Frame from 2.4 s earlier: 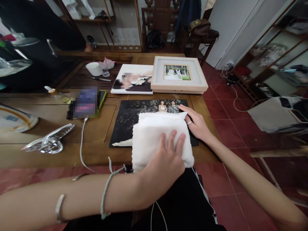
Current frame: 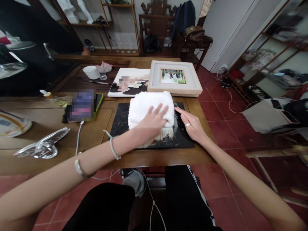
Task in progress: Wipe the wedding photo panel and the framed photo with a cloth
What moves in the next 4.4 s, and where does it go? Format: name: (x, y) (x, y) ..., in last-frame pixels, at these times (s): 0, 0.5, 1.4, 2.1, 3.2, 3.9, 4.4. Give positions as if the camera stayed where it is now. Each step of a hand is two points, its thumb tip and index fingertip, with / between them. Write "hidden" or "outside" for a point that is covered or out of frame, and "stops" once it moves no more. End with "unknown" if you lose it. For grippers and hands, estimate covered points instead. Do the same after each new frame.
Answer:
white folded cloth: (151, 110) (149, 118) (144, 107) (122, 108) (145, 127) (166, 119) (176, 115)
left hand: (159, 125)/(164, 124) (169, 133)/(171, 126) (153, 124)/(160, 122) (126, 122)/(133, 125) (155, 147)/(159, 144) (180, 131)/(183, 122) (190, 144)/(195, 133)
right hand: (181, 115)/(173, 108) (181, 115)/(173, 109) (180, 115)/(173, 109) (181, 115)/(173, 109) (183, 113)/(177, 108) (191, 132)/(187, 131) (195, 114)/(197, 111)

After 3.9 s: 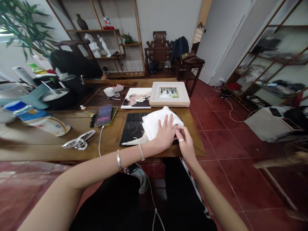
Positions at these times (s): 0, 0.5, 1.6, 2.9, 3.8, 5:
white folded cloth: (161, 123) (170, 121) (176, 122) (180, 124) (171, 125) (176, 121)
wedding photo panel with white back and stand: (149, 128) (149, 128) (148, 127) (142, 115) (153, 132) (154, 131)
left hand: (172, 132)/(175, 126) (180, 142)/(184, 133) (158, 137)/(164, 129) (124, 109)/(129, 109) (145, 145)/(146, 146) (140, 121)/(141, 120)
right hand: (177, 131)/(176, 131) (183, 119)/(186, 118) (184, 124)/(187, 118) (193, 124)/(186, 121) (179, 120)/(177, 116) (172, 135)/(168, 133)

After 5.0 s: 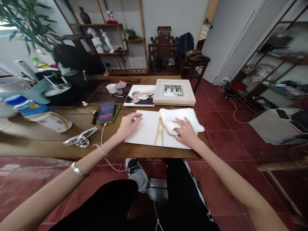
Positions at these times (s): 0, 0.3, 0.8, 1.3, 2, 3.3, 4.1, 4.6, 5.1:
white folded cloth: (180, 121) (179, 119) (178, 118) (178, 119) (182, 122) (181, 124) (181, 124) (182, 139) (171, 127)
left hand: (143, 119)/(144, 118) (143, 121)/(142, 113) (142, 131)/(143, 121) (142, 131)/(144, 121) (140, 129)/(142, 121) stops
right hand: (176, 134)/(172, 133) (176, 133)/(171, 132) (175, 130)/(172, 133) (175, 130)/(175, 134) (178, 136)/(174, 137) (174, 135)/(170, 135) (173, 135)/(169, 135) (172, 154)/(168, 156) (158, 138)/(155, 136)

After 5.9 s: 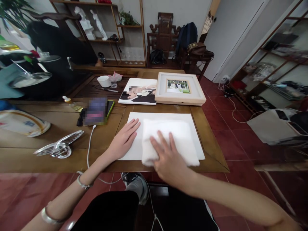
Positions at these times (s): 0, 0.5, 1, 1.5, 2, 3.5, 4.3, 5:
white folded cloth: (169, 141) (163, 120) (165, 128) (159, 147) (153, 124) (189, 120) (189, 123) (191, 129)
left hand: (137, 132)/(142, 123) (136, 132)/(141, 122) (135, 132)/(141, 122) (135, 132)/(141, 122) (128, 130)/(132, 114) (136, 133)/(140, 126) (138, 135)/(141, 124) (138, 135)/(141, 124)
right hand: (150, 161)/(149, 157) (148, 134)/(145, 128) (150, 145)/(146, 140) (141, 170)/(141, 164) (139, 143)/(136, 139) (178, 130)/(175, 128) (180, 137)/(174, 136) (185, 148)/(178, 150)

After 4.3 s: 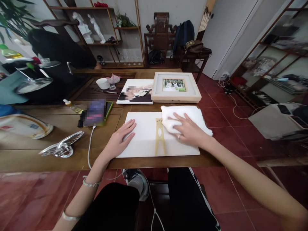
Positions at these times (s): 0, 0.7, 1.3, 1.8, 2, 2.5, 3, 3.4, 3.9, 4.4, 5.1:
white folded cloth: (185, 121) (187, 126) (194, 148) (182, 117) (182, 125) (175, 132) (169, 139) (164, 125) (160, 150) (160, 120) (162, 123)
right hand: (176, 135)/(171, 134) (181, 145)/(175, 147) (183, 169)/(178, 172) (169, 125)/(165, 124) (167, 135)/(162, 133) (166, 147)/(159, 147) (153, 161)/(148, 157) (151, 138)/(147, 135) (143, 172)/(141, 168) (145, 130)/(142, 127) (146, 136)/(143, 132)

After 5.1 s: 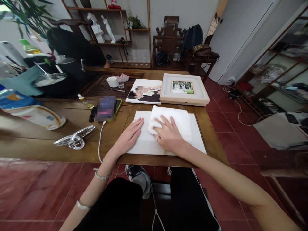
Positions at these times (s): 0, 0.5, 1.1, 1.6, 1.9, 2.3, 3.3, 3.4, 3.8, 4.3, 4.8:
white folded cloth: (169, 123) (165, 139) (152, 112) (186, 111) (209, 112) (192, 119) (196, 129) (202, 145) (193, 127) (205, 155) (190, 118)
right hand: (154, 135)/(150, 131) (150, 160)/(147, 158) (142, 119)/(137, 117) (192, 121)/(187, 121) (208, 125)/(203, 129) (182, 132)/(177, 129) (187, 145)/(183, 146) (192, 165)/(187, 165) (184, 137)/(179, 137) (193, 176)/(185, 177) (174, 121)/(171, 120)

